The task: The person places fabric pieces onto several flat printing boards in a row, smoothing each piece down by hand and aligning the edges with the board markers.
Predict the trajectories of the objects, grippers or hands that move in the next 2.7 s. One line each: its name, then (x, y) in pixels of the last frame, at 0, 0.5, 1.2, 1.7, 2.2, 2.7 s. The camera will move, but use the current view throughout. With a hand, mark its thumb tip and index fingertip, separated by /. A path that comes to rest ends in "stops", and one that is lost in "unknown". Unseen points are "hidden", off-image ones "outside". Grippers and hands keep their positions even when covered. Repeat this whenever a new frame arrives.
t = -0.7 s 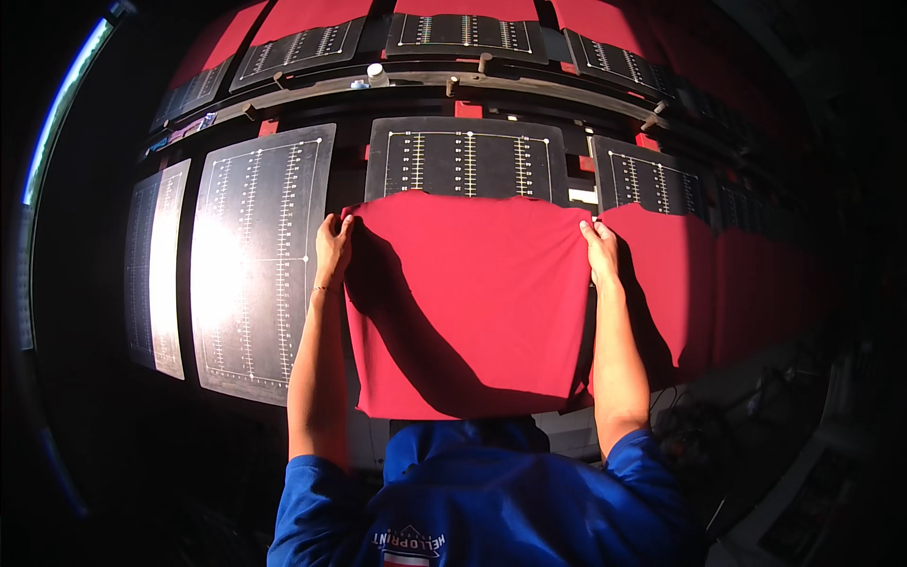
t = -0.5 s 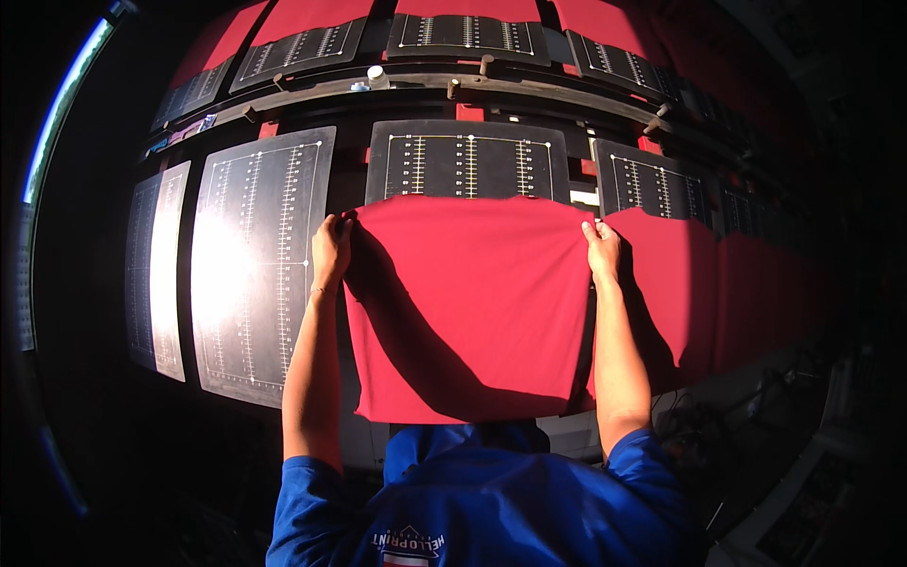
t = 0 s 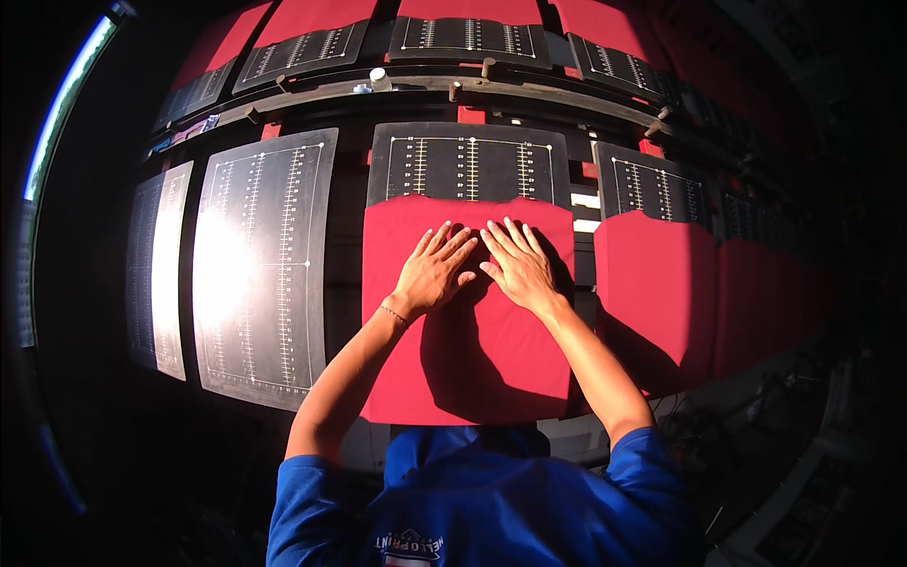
left hand: (471, 273)/(470, 237) (361, 370)/(385, 369) (358, 385)/(377, 364) (364, 322)/(391, 322) (360, 425)/(367, 430) (387, 428)/(362, 416)
right hand: (495, 256)/(504, 220) (575, 381)/(555, 375) (527, 357)/(542, 324) (446, 434)/(421, 402) (404, 434)/(381, 397) (362, 401)/(342, 360)

